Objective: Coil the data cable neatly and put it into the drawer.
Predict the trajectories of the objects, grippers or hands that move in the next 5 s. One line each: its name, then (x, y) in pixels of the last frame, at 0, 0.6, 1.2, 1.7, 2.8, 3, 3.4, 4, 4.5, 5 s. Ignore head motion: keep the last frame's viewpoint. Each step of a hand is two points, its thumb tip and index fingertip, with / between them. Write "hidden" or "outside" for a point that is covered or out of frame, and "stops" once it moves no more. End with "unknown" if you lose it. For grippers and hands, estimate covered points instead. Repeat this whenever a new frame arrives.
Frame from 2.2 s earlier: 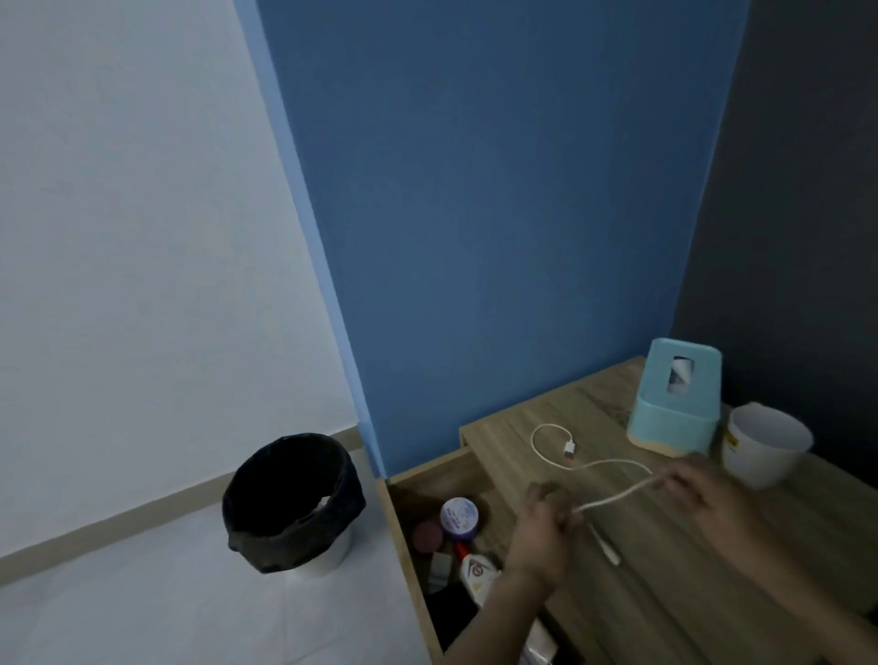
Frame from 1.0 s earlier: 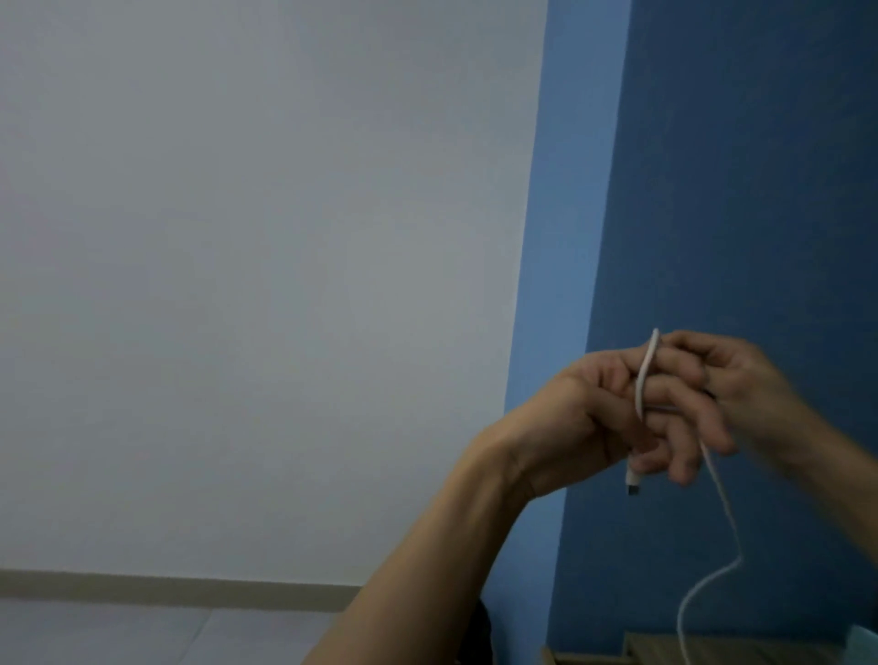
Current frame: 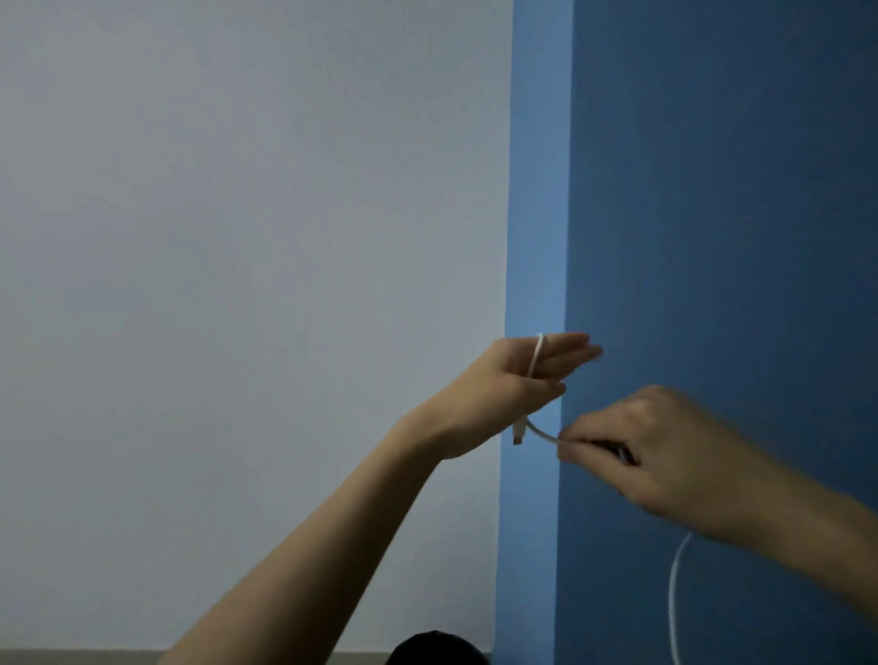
white data cable: (538, 425) (579, 389) (598, 389) (542, 400) (578, 414) (552, 407) (532, 412) (570, 398) (518, 404) (541, 445)
left hand: (541, 397)/(583, 344) (577, 424)/(652, 416) (618, 415)/(682, 374) (555, 412)/(602, 372) (595, 422)/(642, 388) (568, 408)/(600, 367) (543, 427)/(574, 409) (586, 418)/(630, 373) (521, 424)/(564, 401) (552, 463)/(598, 465)
right hand: (556, 448)/(588, 476) (580, 388)/(597, 367) unknown

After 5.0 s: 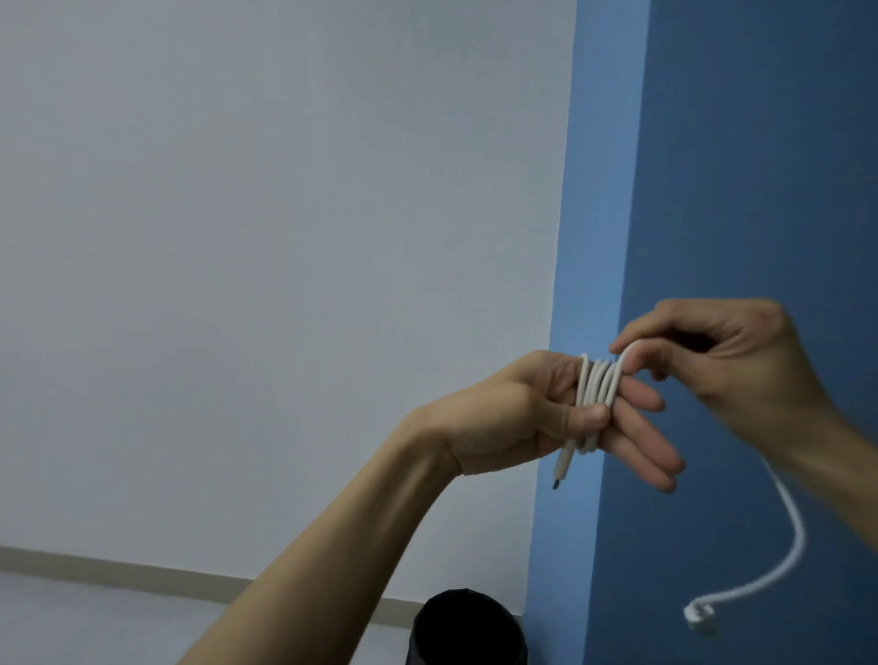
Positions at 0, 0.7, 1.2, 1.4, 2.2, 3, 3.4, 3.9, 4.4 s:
white data cable: (598, 398) (585, 357) (551, 380) (573, 383) (621, 373) (580, 366) (598, 382) (550, 365) (553, 381)
left hand: (609, 419)/(666, 422) (604, 368)/(646, 312) (574, 389)/(594, 371) (592, 397)/(614, 405) (659, 395)/(699, 365) (606, 392)/(635, 388) (621, 409)/(633, 423) (571, 365)/(577, 368) (572, 386)/(577, 405)
right hand: (619, 349)/(621, 364) (568, 415)/(583, 460) (597, 443)/(624, 484) (625, 414)/(637, 447) (596, 409)/(600, 454) (638, 373)/(635, 361) (634, 368)/(591, 333) (681, 320)/(639, 375) (594, 350)/(579, 395)

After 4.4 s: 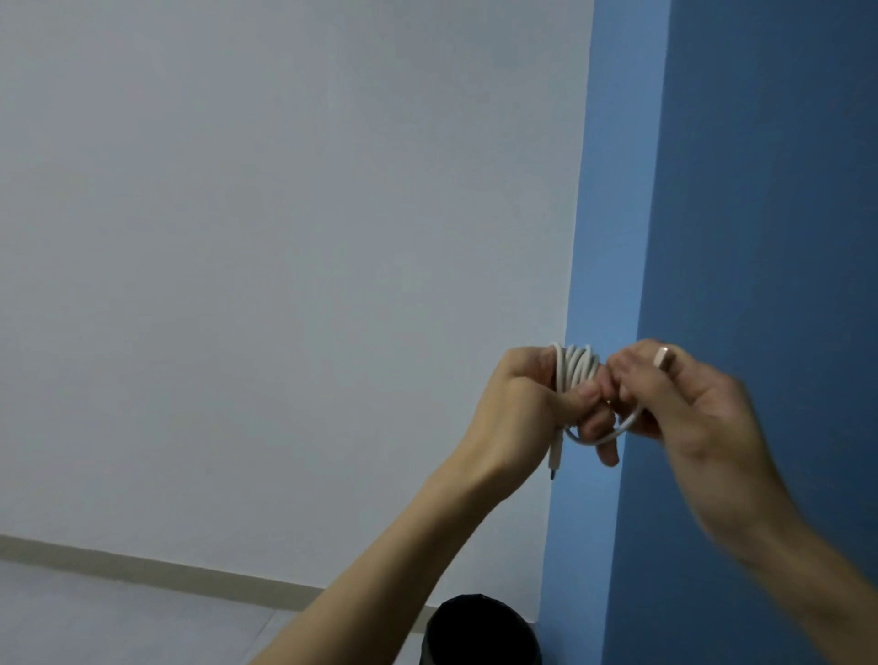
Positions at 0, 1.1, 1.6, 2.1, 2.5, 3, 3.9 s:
white data cable: (578, 384) (597, 383) (581, 391) (629, 368) (630, 369) (602, 392) (594, 429)
left hand: (597, 389)/(603, 408) (588, 324)/(600, 395) (577, 334)/(590, 390) (565, 394)/(592, 368) (642, 437)/(604, 394) (582, 382)/(599, 371) (531, 372)/(518, 365)
right hand: (622, 353)/(606, 398) (618, 363)/(578, 369) (591, 372)/(565, 371) (658, 343)/(634, 353) (645, 350)/(627, 369) (615, 389)/(595, 411) (617, 434)/(588, 431)

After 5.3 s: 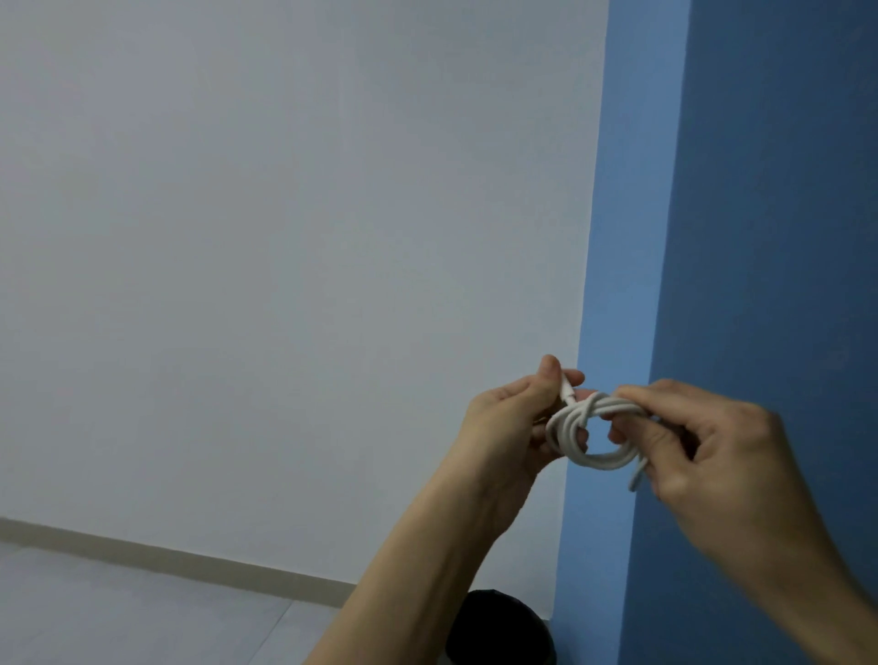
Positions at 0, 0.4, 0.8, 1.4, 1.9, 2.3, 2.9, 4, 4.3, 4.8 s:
white data cable: (597, 429) (602, 432) (603, 409) (568, 392) (559, 377) (564, 374) (576, 353) (613, 398) (593, 383) (522, 393)
left hand: (562, 355)/(595, 379) (604, 408)/(589, 400) (596, 393)/(598, 363) (548, 367)/(551, 345) (543, 353)/(541, 332) (542, 350)/(550, 326) (554, 334)/(561, 309) (593, 372)/(607, 348) (564, 351)/(582, 327) (499, 360)/(524, 341)
right hand: (608, 411)/(590, 428) (603, 412)/(590, 420) (618, 396)/(600, 393) (697, 419)/(668, 395) (607, 452)/(600, 418) (644, 433)/(662, 447) (711, 363)/(663, 367) (586, 379)/(588, 368) (682, 432)/(602, 383) (766, 345)/(745, 370)

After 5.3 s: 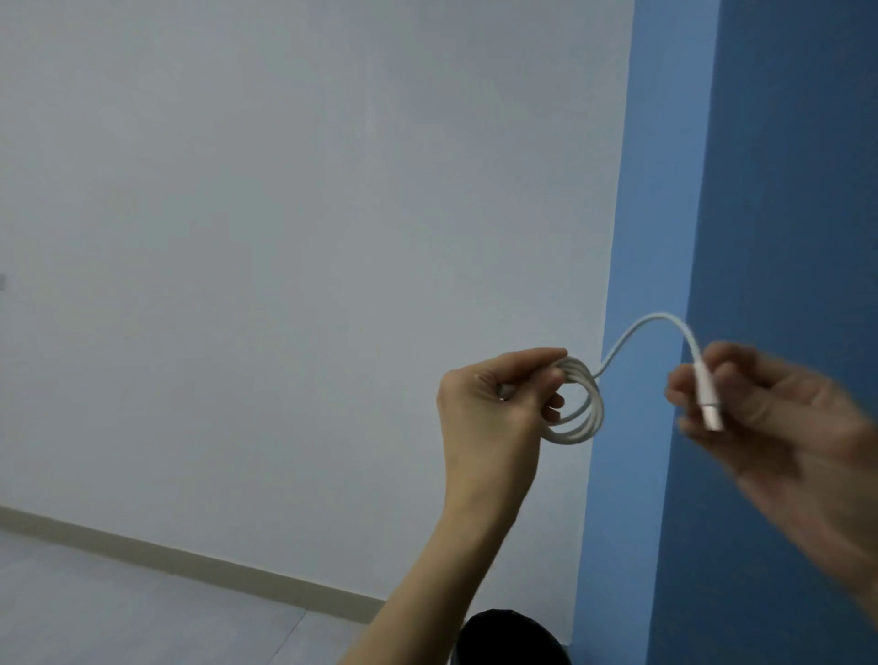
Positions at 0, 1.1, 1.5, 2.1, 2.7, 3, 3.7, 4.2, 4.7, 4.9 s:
white data cable: (573, 399) (631, 411) (636, 416) (620, 422) (631, 427) (629, 426) (645, 437) (631, 441) (623, 450) (621, 459)
left hand: (554, 372)/(573, 352) (605, 388)/(627, 375) (612, 395)/(641, 382) (598, 416)/(626, 387) (603, 403)/(636, 386) (600, 400)/(632, 380) (644, 408)/(661, 392) (635, 425)/(659, 400) (627, 435)/(640, 415) (628, 442)/(654, 423)
right hand: (819, 398)/(714, 362) (619, 415)/(598, 416) (644, 418)/(588, 404) (625, 435)/(567, 424) (628, 433)/(593, 431) (643, 455)/(600, 438) (697, 469)/(620, 446) (684, 475)/(616, 446) (674, 494)/(606, 455) (682, 508)/(605, 460)

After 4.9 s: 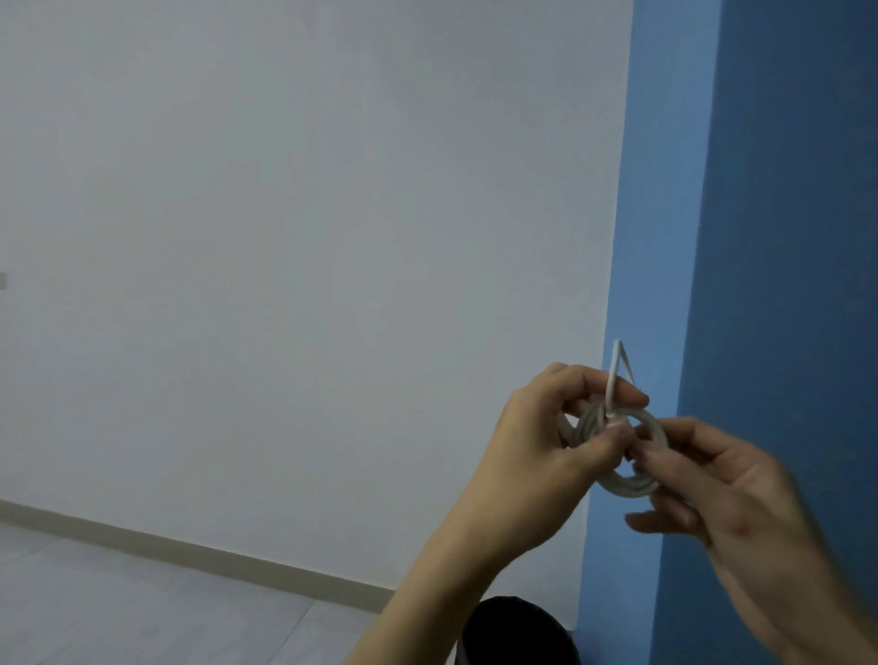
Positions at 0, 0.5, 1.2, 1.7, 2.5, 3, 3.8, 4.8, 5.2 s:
white data cable: (623, 443) (633, 435) (581, 429) (605, 436) (651, 437) (654, 443) (617, 445) (636, 457) (667, 447)
left hand: (629, 426)/(657, 406) (638, 424)/(668, 395) (539, 409)/(610, 378) (601, 411)/(616, 403) (632, 405)/(650, 401) (640, 412)/(665, 403) (590, 411)/(638, 401) (627, 426)/(636, 391) (592, 448)/(628, 442)
right hand: (686, 491)/(606, 445) (688, 521)/(619, 461) (763, 431)/(679, 399) (756, 410)/(719, 392) (630, 422)/(629, 401) (654, 447)/(630, 460) (801, 460)/(709, 443) (689, 464)/(632, 439) (709, 450)/(668, 437)

